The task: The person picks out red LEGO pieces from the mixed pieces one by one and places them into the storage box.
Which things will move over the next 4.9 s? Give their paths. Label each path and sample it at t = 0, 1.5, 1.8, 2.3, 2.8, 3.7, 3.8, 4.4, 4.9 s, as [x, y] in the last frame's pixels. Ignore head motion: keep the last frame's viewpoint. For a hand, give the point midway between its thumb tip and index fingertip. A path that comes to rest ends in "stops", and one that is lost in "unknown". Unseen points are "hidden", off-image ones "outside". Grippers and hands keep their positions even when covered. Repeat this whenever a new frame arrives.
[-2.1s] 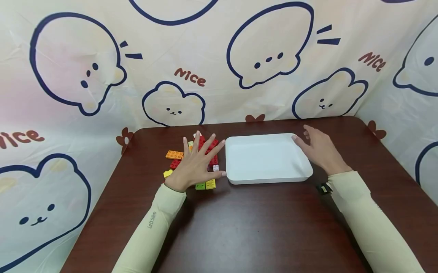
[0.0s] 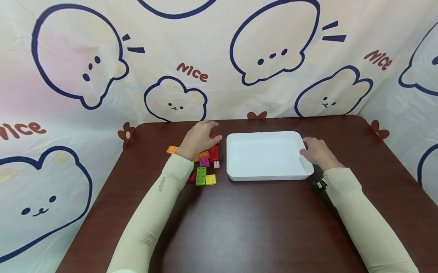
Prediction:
red square brick: [214, 138] hidden hidden hidden hidden [247, 128] [250, 128] [266, 132] [278, 135]
left hand: [215, 132] [215, 141] [216, 141] unknown

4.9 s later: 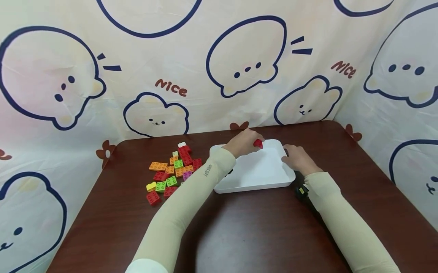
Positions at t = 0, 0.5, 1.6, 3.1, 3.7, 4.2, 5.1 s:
red square brick: [258, 143] [262, 146] [268, 151] [265, 152] stops
left hand: [257, 146] [261, 149] [266, 153] [248, 140] [233, 133] [212, 131] [190, 143]

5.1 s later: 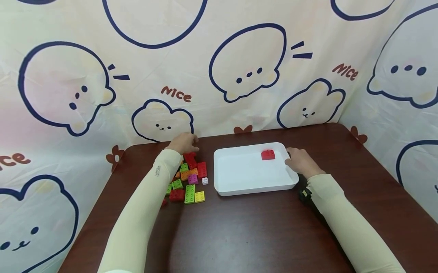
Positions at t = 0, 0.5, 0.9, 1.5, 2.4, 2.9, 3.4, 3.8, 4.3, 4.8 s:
red square brick: hidden hidden hidden hidden hidden [200, 144] [207, 143] [214, 142] [223, 142] [234, 144]
left hand: [194, 146] [191, 152] [191, 153] [191, 154] [191, 152] [198, 147] [205, 145] [213, 145] [223, 146] [233, 148]

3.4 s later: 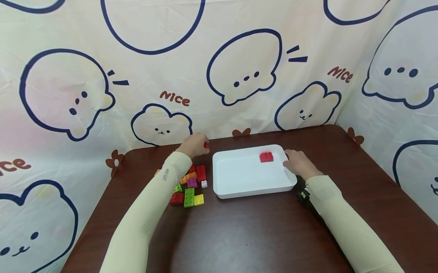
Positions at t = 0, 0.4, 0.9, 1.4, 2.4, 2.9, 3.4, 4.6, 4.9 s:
red square brick: [206, 146] [213, 145] [221, 145] [232, 147] [246, 151] [251, 156] [253, 158] stops
left hand: [204, 148] [212, 147] [222, 149] [231, 150] [245, 155] [248, 158] [251, 160] stops

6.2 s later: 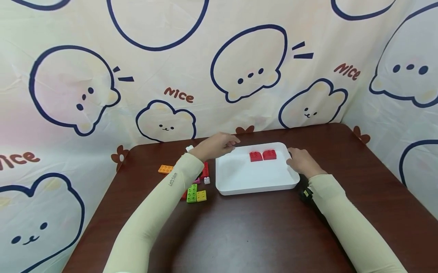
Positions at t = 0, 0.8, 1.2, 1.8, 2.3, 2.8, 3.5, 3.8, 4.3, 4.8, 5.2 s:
long red brick: [205, 170] [205, 170] [205, 170] [204, 167] [205, 168] [205, 168] [205, 163] [207, 161] [209, 157] [223, 154] [229, 156]
left hand: [233, 147] [214, 151] [211, 157] [208, 168] [206, 171] [206, 172] [206, 168] [208, 166] [212, 161] [224, 158] [230, 160]

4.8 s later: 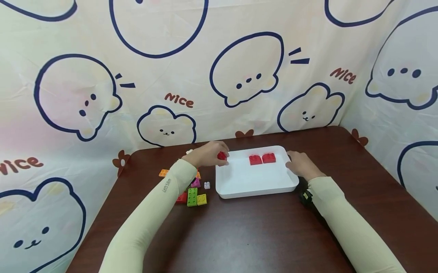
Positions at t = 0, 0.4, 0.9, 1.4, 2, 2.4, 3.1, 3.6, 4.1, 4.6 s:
long red brick: [222, 156] [228, 158] [233, 161] [239, 162] stops
left hand: [224, 161] [229, 163] [232, 166] [239, 165] [241, 166] [241, 166] [241, 166] [242, 166] [243, 165] [240, 161]

